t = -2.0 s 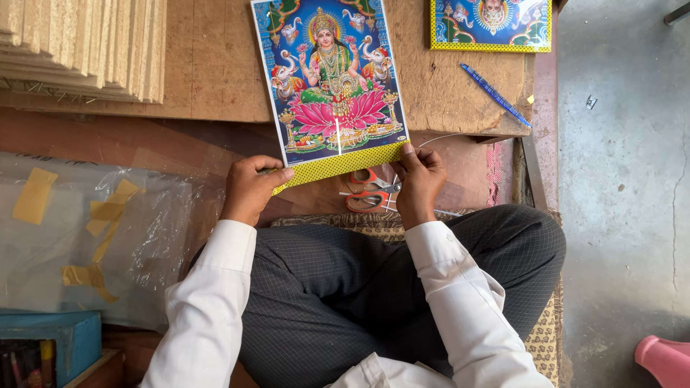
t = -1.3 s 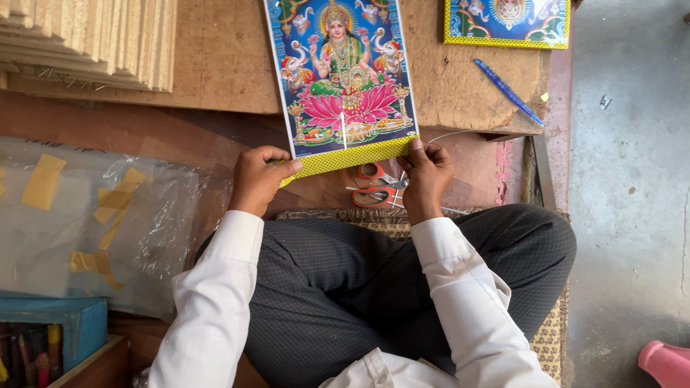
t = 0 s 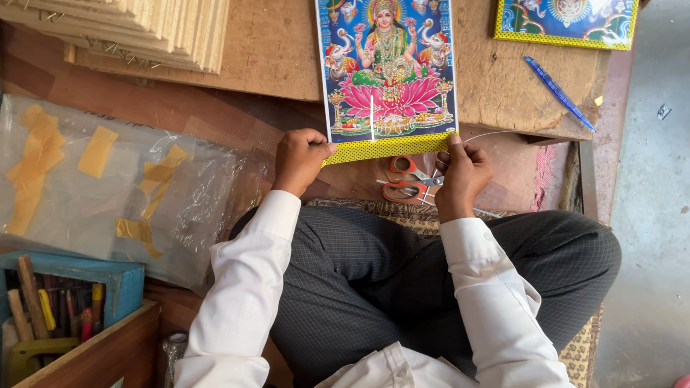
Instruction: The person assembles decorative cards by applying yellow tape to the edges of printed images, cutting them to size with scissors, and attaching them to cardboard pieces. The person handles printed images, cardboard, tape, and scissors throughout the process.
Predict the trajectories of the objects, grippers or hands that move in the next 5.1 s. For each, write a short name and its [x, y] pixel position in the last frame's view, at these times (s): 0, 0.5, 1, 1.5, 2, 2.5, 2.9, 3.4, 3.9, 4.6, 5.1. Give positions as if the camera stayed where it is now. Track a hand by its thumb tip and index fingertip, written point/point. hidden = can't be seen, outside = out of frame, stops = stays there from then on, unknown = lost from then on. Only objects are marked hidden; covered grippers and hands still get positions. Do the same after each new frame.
goddess picture card with white edges: [389, 63] [389, 58] [394, 54] [391, 55] [402, 47] [405, 46] [403, 44] [405, 44] stops
roll of yellow dotted tape: [316, 160] [311, 159] [320, 158] [319, 160] [346, 161] hidden hidden hidden hidden hidden hidden
blue craft knife: [560, 94] [560, 94] [560, 94] [560, 94] [560, 94] [560, 94] [560, 94] [560, 84] [501, 78] [378, 170] [466, 133]
left hand: [335, 145]/[328, 147] [336, 143]/[331, 142] [347, 138]/[343, 140] [346, 137]/[341, 136] [370, 137]/[366, 139] [363, 136]/[368, 108] [366, 138]/[367, 107] [367, 138]/[369, 105] [364, 134]/[373, 103] stops
right hand: [456, 134]/[457, 144] [462, 128]/[461, 127] [363, 173]/[358, 139] [444, 145]/[456, 118] [442, 117]/[471, 97] [423, 123]/[470, 97] [424, 122]/[468, 95] [555, 81]/[560, 72] [501, 83]/[507, 59] [378, 170]/[379, 153] [491, 125]/[496, 109]

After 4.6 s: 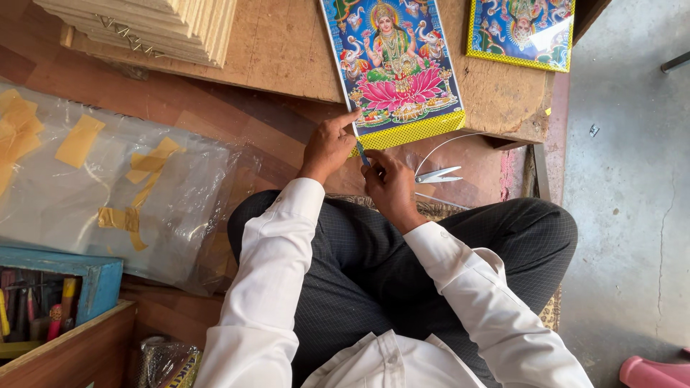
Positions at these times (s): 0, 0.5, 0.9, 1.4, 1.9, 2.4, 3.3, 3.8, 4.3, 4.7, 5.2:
goddess picture card with white edges: [392, 59] [392, 62] [392, 64] [392, 63] [390, 62] [425, 80] [400, 176] [395, 181] [398, 194] [414, 207] [405, 211]
blue craft knife: [369, 165] [444, 134] [505, 110] stops
left hand: [347, 137]/[360, 110] [350, 136]/[359, 110] [347, 139]/[358, 112] [308, 67]/[302, 23] [358, 115]/[350, 125] [409, 131]/[408, 145] [405, 97]/[387, 85] [409, 61]/[369, 96] [407, 80]/[376, 114] [416, 93]/[391, 111] [424, 93]/[398, 110]
right hand: [366, 168]/[366, 153] [463, 131]/[466, 117] [408, 120]/[422, 105] [399, 123]/[416, 103] [396, 121]/[418, 105] [419, 150]/[415, 146] [491, 168]/[486, 147] [501, 165]/[494, 153] [499, 176]/[480, 164] [449, 166]/[474, 134] [445, 169]/[463, 144]

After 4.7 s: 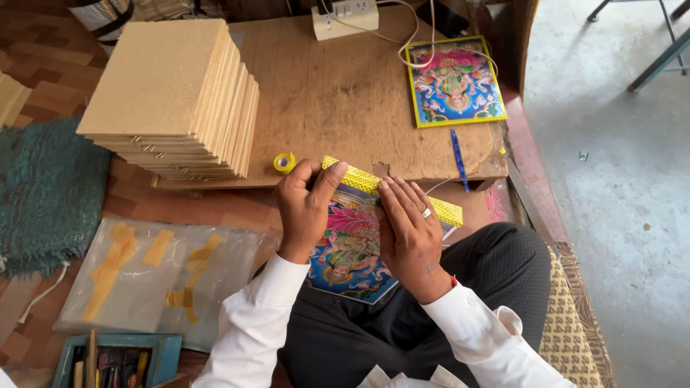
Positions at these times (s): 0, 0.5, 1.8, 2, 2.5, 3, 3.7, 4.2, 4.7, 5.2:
goddess picture card with white edges: [361, 239] [356, 243] [368, 255] [361, 259] [365, 252] [350, 246] [343, 220] [365, 147] stops
left hand: [341, 165]/[333, 180] [342, 163]/[334, 177] [365, 206]/[380, 197] [358, 212]/[358, 210] [398, 235]/[388, 227] [318, 203]/[317, 195] [299, 152]/[297, 157] [327, 184]/[326, 190] [340, 199]/[342, 199] [336, 205]/[332, 200]
right hand: [378, 205]/[381, 180] [380, 209]/[383, 188] [412, 236]/[417, 215] [416, 250]/[416, 234] [427, 246]/[423, 234] [440, 243]/[426, 233] [400, 227]/[390, 220] [407, 186]/[403, 189] [407, 186]/[400, 198] [403, 191]/[399, 199]

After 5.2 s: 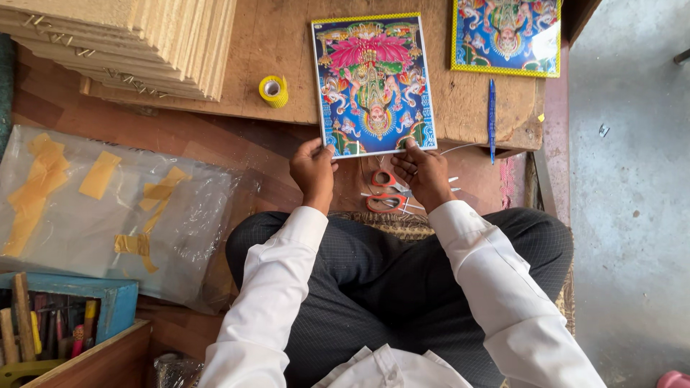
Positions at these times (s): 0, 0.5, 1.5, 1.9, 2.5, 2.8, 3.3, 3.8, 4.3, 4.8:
goddess picture card with white edges: [373, 84] [373, 84] [362, 95] [412, 80] [425, 98] [420, 105] [420, 102] [411, 107] [389, 84] [378, 86]
left hand: [331, 147]/[326, 139] [328, 148]/[326, 141] [351, 145]/[353, 138] [366, 157]/[360, 128] [364, 159]/[363, 134] [361, 161]/[358, 137] [362, 158]/[360, 135] [353, 151]/[351, 130] [357, 143]/[350, 127] [337, 139]/[337, 146]
right hand: [411, 141]/[404, 149] [425, 138]/[434, 142] [408, 161]/[413, 164] [512, 61]/[533, 43] [550, 73]/[539, 78] [537, 92]/[536, 97] [531, 67]/[522, 66] [522, 73]/[516, 62] [462, 104]/[450, 102] [426, 149]/[421, 146]

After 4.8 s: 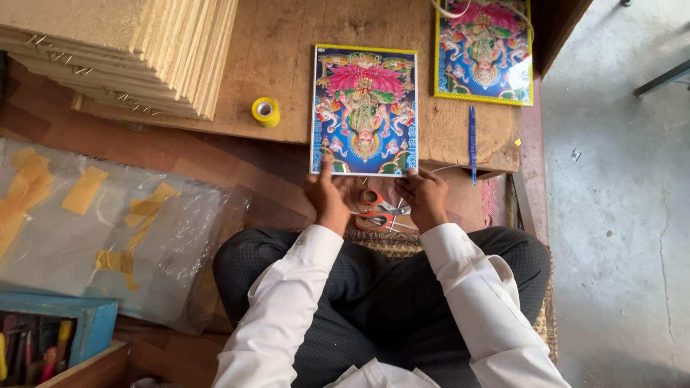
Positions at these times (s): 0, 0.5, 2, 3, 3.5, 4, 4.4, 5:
roll of yellow dotted tape: [265, 111] [265, 111] [349, 204] [287, 192] [292, 191] [293, 188] stops
left hand: [326, 159]/[326, 166] [316, 166]/[315, 159] [361, 214]/[357, 213] [313, 187]/[309, 181] [315, 184]/[311, 179] [315, 183]/[311, 180] [316, 181]/[311, 179] [318, 178]/[313, 178]
right hand: [411, 170]/[407, 167] [420, 159]/[420, 157] [366, 202]/[366, 202] [421, 181]/[420, 188] [422, 179]/[422, 187] [423, 179]/[422, 187] [423, 176]/[426, 176] [424, 175]/[423, 174]

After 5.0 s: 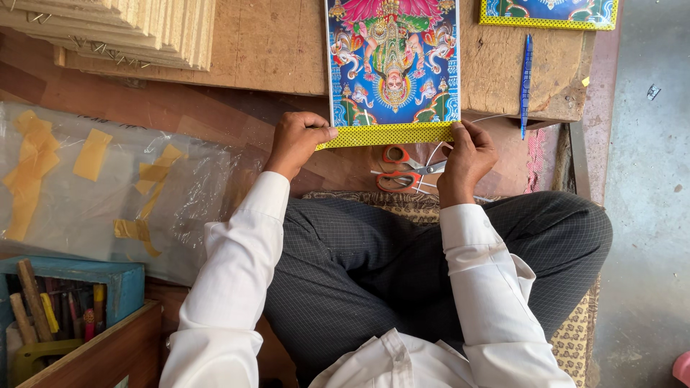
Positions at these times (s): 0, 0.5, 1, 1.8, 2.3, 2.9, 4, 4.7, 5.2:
goddess picture card with white edges: [392, 58] [394, 51] [395, 48] [391, 34] [396, 33] [396, 37] [396, 30] [393, 31] [372, 39]
roll of yellow dotted tape: [313, 142] [314, 141] [322, 142] [348, 141] hidden hidden hidden [278, 57] [278, 57]
blue craft knife: [526, 85] [526, 85] [526, 85] [526, 85] [525, 71] [375, 144] [520, 86] [503, 93] [441, 137]
left hand: [335, 131]/[330, 131] [337, 130]/[335, 129] [342, 129]/[340, 129] [368, 124]/[366, 124] [366, 123]/[352, 104] [360, 123]/[365, 95] [312, 64]/[294, 23] [373, 99]/[371, 94] [369, 118]/[365, 114]
right hand: [459, 122]/[458, 122] [468, 119]/[468, 117] [378, 158]/[382, 122] [478, 78]/[477, 62] [526, 77]/[533, 73] [384, 156]/[379, 137] [517, 93]/[527, 77] [503, 95]/[509, 86] [456, 122]/[448, 124]

